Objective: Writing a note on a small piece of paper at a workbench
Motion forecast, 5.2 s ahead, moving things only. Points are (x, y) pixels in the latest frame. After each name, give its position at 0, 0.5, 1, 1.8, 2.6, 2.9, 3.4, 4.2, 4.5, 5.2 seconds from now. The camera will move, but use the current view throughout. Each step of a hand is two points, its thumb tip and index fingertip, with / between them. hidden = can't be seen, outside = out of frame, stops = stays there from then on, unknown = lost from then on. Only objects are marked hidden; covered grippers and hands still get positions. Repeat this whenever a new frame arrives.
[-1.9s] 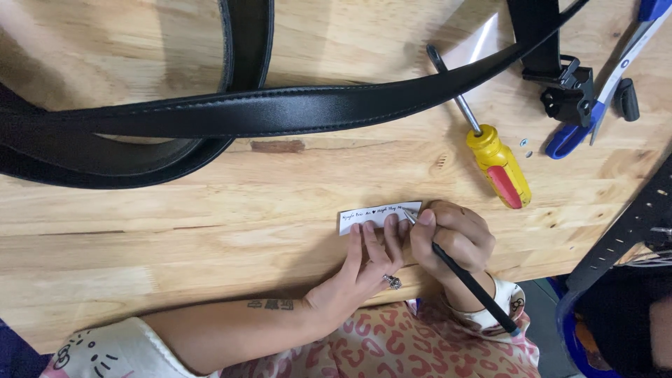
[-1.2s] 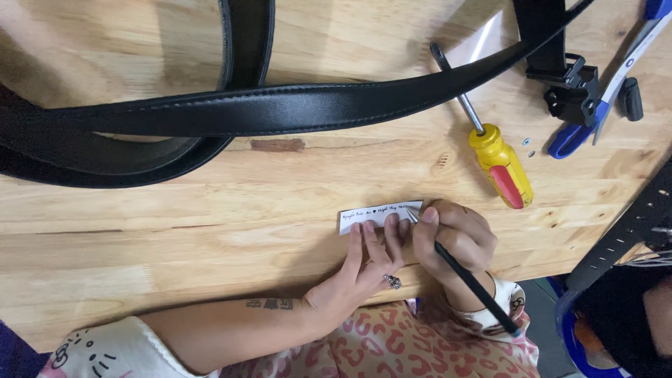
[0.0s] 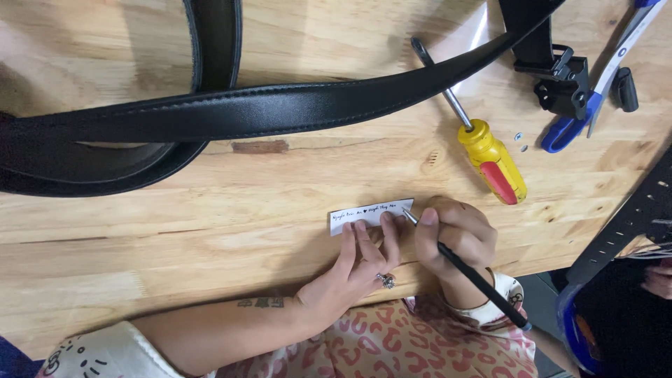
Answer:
left hand: (392, 269)/(387, 217) (383, 257)/(385, 215) (384, 260)/(386, 217) (382, 258)/(388, 216) (377, 257)/(391, 217) (379, 257)/(389, 217) (384, 259)/(387, 217) (377, 257)/(388, 218) stops

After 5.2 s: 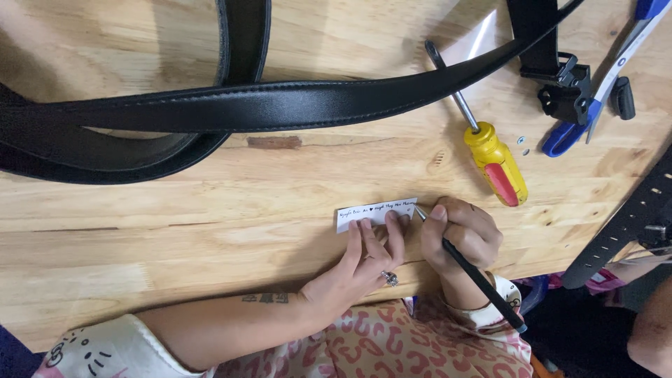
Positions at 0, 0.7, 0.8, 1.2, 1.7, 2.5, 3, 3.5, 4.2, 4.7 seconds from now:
black pen with silver tip: (470, 268) (473, 267) (471, 267) (489, 263) (550, 264) (566, 272) (569, 293) (427, 337) (432, 341) (491, 296)
small white paper note: (377, 214) (378, 215) (377, 215) (378, 216) (371, 212) (394, 198) (400, 203) stops
left hand: (384, 254)/(396, 214) (383, 247)/(397, 214) (387, 252)/(397, 214) (391, 269)/(383, 219) (364, 239)/(404, 228) (424, 319)/(426, 251) (386, 314)/(406, 263) (365, 312)/(402, 251) (366, 309)/(399, 248) (371, 315)/(407, 253)
right hand: (441, 205)/(453, 242) (440, 208)/(460, 243) (440, 207)/(455, 242) (458, 206)/(466, 243) (542, 227)/(545, 250) (574, 239)/(561, 251) (607, 275)/(561, 265) (410, 329)/(407, 329) (407, 333)/(418, 327) (465, 272)/(471, 265)

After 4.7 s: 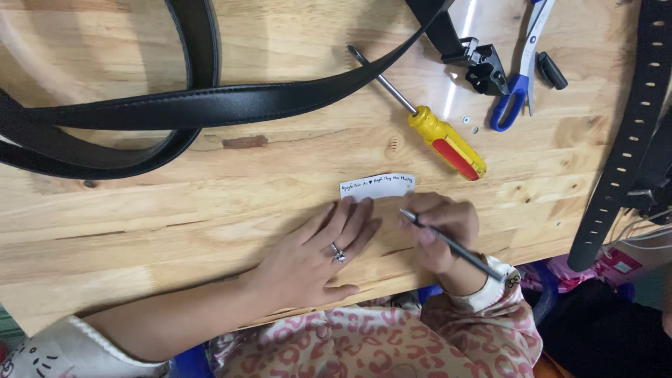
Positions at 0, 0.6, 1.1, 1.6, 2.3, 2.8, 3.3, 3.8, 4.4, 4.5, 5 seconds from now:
black pen with silver tip: (453, 245) (418, 237) (423, 235) (420, 224) (411, 226) (412, 225) (412, 225) (412, 227) (409, 227) (409, 226) (413, 223)
left hand: (359, 290)/(378, 223) (360, 275)/(373, 220) (355, 261)/(374, 205) (355, 258)/(371, 202) stops
right hand: (426, 227)/(432, 221) (373, 216)/(385, 206) (390, 205)/(401, 215) (381, 188)/(403, 205) (379, 187)/(400, 208) (377, 185)/(399, 205) (377, 184)/(397, 206) stops

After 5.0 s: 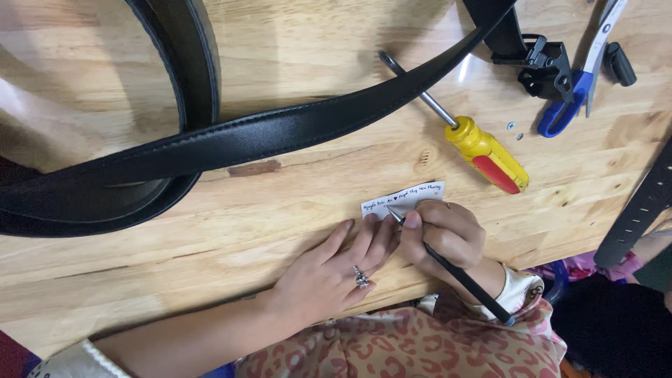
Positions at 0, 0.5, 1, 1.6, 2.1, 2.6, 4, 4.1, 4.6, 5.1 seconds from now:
black pen with silver tip: (450, 266) (446, 266) (446, 267) (472, 255) (461, 266) (452, 267) stops
right hand: (413, 213)/(435, 242) (407, 216)/(431, 242) (408, 216)/(432, 242) (422, 211)/(445, 233) (416, 222)/(436, 241) stops

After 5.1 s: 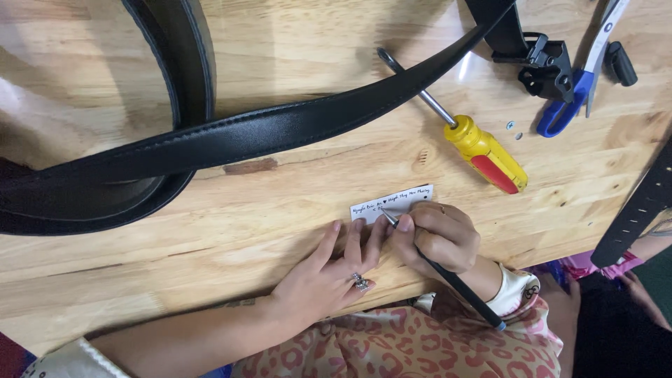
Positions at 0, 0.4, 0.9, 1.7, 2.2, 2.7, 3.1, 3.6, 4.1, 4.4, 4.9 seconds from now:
black pen with silver tip: (443, 269) (460, 262) (452, 263) (463, 259) (444, 268) (438, 270) (441, 269) (440, 269) (443, 269) (452, 264) (457, 262)
small white paper note: (392, 205) (392, 204) (391, 204) (391, 204) (378, 210) stops
left hand: (374, 286)/(384, 227) (375, 289)/(389, 228) (375, 282)/(385, 226) (379, 285)/(388, 226) (385, 276)/(378, 224) (387, 276)/(380, 223) (387, 275)/(376, 222) (388, 276)/(375, 223) (384, 276)/(374, 222) stops
right hand: (402, 219)/(427, 243) (416, 216)/(439, 239) (406, 212)/(435, 239) (409, 212)/(433, 234) (399, 221)/(422, 241) (397, 223)/(418, 243) (399, 222)/(424, 244) (399, 220)/(425, 243) (400, 220)/(427, 245) (405, 216)/(435, 242) (407, 217)/(436, 239)

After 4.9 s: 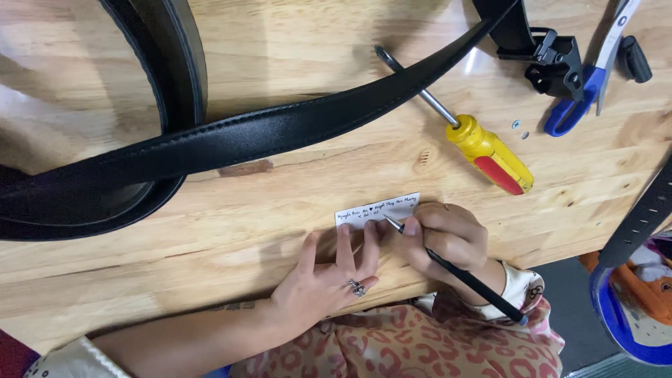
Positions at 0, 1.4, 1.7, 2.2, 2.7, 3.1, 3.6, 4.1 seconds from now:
black pen with silver tip: (456, 269) (443, 275) (441, 275) (437, 276) (456, 268) (446, 271) stops
left hand: (384, 279)/(367, 227) (385, 283)/(363, 230) (387, 283)/(367, 229) (363, 258)/(366, 236) (388, 274)/(380, 225) (386, 274)/(379, 223) (364, 264)/(367, 231) (370, 265)/(372, 229)
right hand: (405, 221)/(434, 245) (396, 226)/(425, 249) (394, 227)/(419, 247) (392, 226)/(418, 248) (404, 221)/(436, 245) (401, 224)/(428, 246) stops

